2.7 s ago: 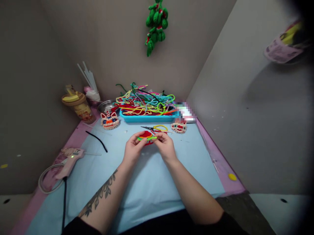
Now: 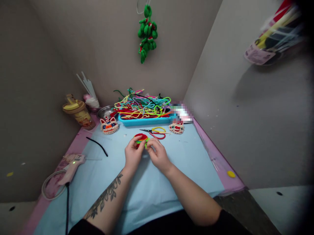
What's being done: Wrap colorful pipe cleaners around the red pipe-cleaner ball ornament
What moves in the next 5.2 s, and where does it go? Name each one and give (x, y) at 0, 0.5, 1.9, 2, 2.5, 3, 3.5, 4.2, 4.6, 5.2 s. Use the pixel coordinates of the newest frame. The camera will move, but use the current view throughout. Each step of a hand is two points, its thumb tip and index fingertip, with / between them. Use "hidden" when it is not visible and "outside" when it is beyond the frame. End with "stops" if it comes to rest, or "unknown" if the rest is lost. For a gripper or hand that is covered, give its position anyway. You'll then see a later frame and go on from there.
left hand: (145, 141)/(143, 137) (145, 140)/(141, 136) (147, 143)/(146, 138) (146, 142)/(145, 139) (147, 144)/(147, 141) (144, 142)/(144, 139) (146, 142)/(145, 140) (149, 143)/(141, 132) (145, 140)/(139, 134) (148, 142)/(142, 135)
right hand: (148, 146)/(147, 150) (151, 141)/(149, 141) (150, 140)/(150, 142) (149, 140)/(150, 142) (149, 142)/(149, 143) (148, 143)/(150, 138) (152, 138)/(151, 140) (153, 137)/(152, 141) (149, 140)/(148, 140) (150, 142)/(148, 138)

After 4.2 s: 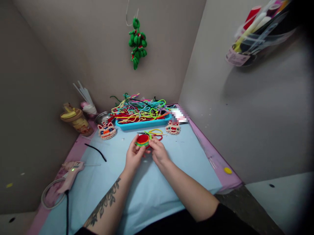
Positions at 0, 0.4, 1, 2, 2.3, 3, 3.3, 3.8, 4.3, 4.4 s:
left hand: (145, 146)/(138, 135) (141, 143)/(136, 138) (144, 145)/(139, 138) (139, 142)/(131, 136) (140, 143)/(132, 136) (136, 143)/(131, 139) (144, 146)/(137, 138) (142, 145)/(138, 139) stops

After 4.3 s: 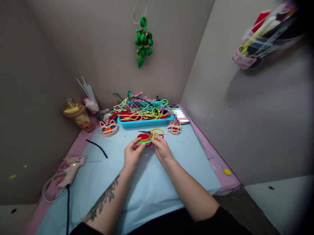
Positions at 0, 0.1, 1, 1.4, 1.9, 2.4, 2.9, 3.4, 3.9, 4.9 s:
left hand: (145, 144)/(142, 139) (144, 143)/(141, 139) (145, 143)/(142, 139) (144, 142)/(136, 136) (142, 142)/(135, 138) (145, 143)/(138, 137) (146, 144)/(139, 138) stops
right hand: (152, 139)/(152, 141) (152, 140)/(153, 142) (149, 140)/(148, 142) (148, 141)/(148, 144) (148, 144)/(148, 143) (149, 144)/(146, 145) (149, 144)/(145, 146) (150, 143)/(148, 144) (149, 143)/(149, 144) (150, 140)/(149, 140)

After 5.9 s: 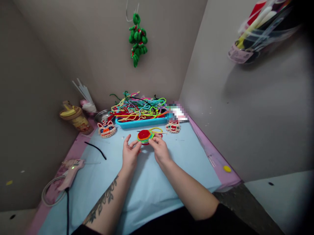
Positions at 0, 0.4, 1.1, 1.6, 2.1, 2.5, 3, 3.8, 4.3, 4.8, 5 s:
red pipe-cleaner ornament with colorful bands: (145, 136) (144, 136) (141, 138) (140, 138) (138, 139) (139, 139) (140, 138) (141, 139) (144, 137) (142, 137) (141, 138)
right hand: (149, 139)/(150, 143) (148, 140)/(148, 142) (145, 143)/(146, 145) (144, 143)/(145, 145) (148, 143)/(144, 140) (147, 143)/(144, 143) (146, 143)/(144, 144) (144, 144)/(144, 145) (148, 142)/(147, 144) stops

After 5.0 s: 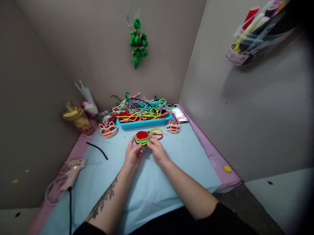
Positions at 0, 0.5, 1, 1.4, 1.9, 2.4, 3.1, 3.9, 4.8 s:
red pipe-cleaner ornament with colorful bands: (142, 138) (139, 143) (139, 143) (138, 141) (142, 137) (143, 138) (148, 135) (144, 145) (143, 148)
left hand: (143, 144)/(137, 136) (142, 142)/(134, 137) (143, 143)/(132, 134) (142, 142)/(131, 132) (146, 145)/(133, 132) (141, 141)/(135, 136) (140, 141)/(133, 136) (145, 149)/(144, 141) (145, 149)/(142, 144)
right hand: (147, 141)/(147, 145) (146, 145)/(144, 144) (147, 144)/(147, 145) (147, 142)/(149, 142) (150, 139)/(149, 139) (151, 140)/(149, 140) (150, 140)/(149, 138) (147, 145)/(147, 142) (146, 147)/(145, 143)

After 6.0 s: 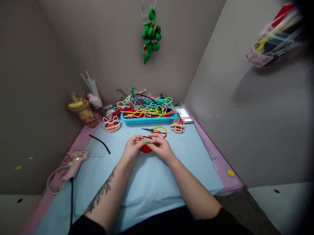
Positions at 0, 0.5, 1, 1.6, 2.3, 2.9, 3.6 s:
right hand: (148, 144)/(148, 144) (149, 144)/(147, 143) (151, 141)/(151, 140) (148, 144)/(151, 144) (151, 142)/(153, 139) (148, 140)/(151, 145) (149, 141)/(150, 144)

